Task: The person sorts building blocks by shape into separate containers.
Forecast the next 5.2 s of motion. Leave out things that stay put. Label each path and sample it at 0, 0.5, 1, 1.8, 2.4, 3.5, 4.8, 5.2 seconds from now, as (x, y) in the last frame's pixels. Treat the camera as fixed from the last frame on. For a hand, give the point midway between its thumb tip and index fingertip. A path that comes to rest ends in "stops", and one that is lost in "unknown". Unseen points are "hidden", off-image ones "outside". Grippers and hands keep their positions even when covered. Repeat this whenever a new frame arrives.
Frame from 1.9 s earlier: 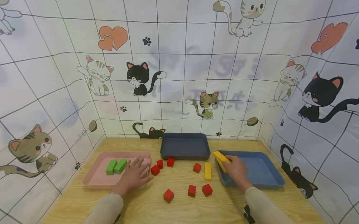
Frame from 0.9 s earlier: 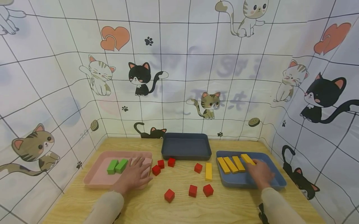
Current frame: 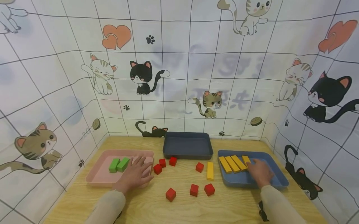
right hand: (253, 162) (248, 161) (239, 161) (224, 159) (214, 163) (207, 176) (211, 178) (212, 174)

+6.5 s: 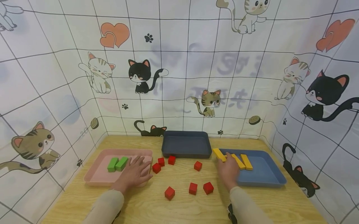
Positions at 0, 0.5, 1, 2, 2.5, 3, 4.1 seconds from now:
long yellow block: (220, 156) (247, 156) (257, 164) stops
right hand: (226, 156) (254, 158) (269, 161) (248, 156) (232, 157) (219, 162) (210, 183)

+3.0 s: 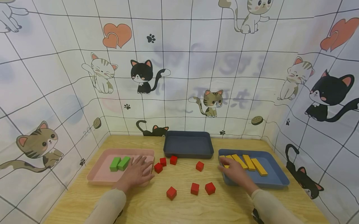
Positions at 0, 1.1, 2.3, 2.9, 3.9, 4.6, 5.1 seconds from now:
red cube: (210, 188) (210, 188) (208, 187) (207, 175) (212, 154) (211, 147) (209, 144)
right hand: (221, 163) (211, 184) (210, 187) (209, 175) (214, 155) (213, 148) (212, 145)

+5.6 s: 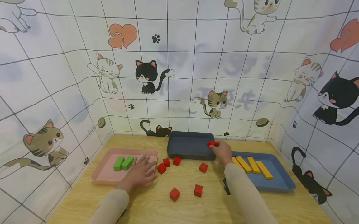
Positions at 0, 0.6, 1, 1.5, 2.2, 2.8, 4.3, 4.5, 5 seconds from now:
right hand: (214, 145) (212, 143) (213, 143) (213, 142) (208, 145) (201, 154) (199, 175) (199, 177) (200, 185)

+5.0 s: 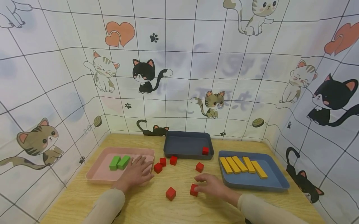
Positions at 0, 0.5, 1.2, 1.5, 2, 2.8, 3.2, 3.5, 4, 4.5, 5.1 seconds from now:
red cube: (194, 190) (195, 190) (195, 189) (195, 189) (193, 185) (193, 171) (195, 162) (196, 156) (199, 147) (198, 144) (198, 141)
right hand: (196, 184) (197, 188) (196, 191) (195, 190) (194, 186) (194, 172) (196, 162) (198, 155) (201, 147) (201, 144) (200, 141)

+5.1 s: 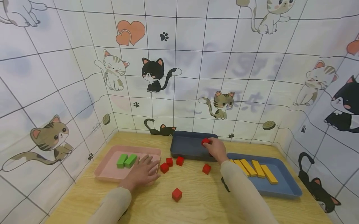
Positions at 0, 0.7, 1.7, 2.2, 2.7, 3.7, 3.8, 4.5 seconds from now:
red cube: (206, 142) (192, 150) stops
right hand: (208, 142) (209, 143) (206, 150) (197, 160) (189, 174) (179, 194) (179, 194) (180, 191)

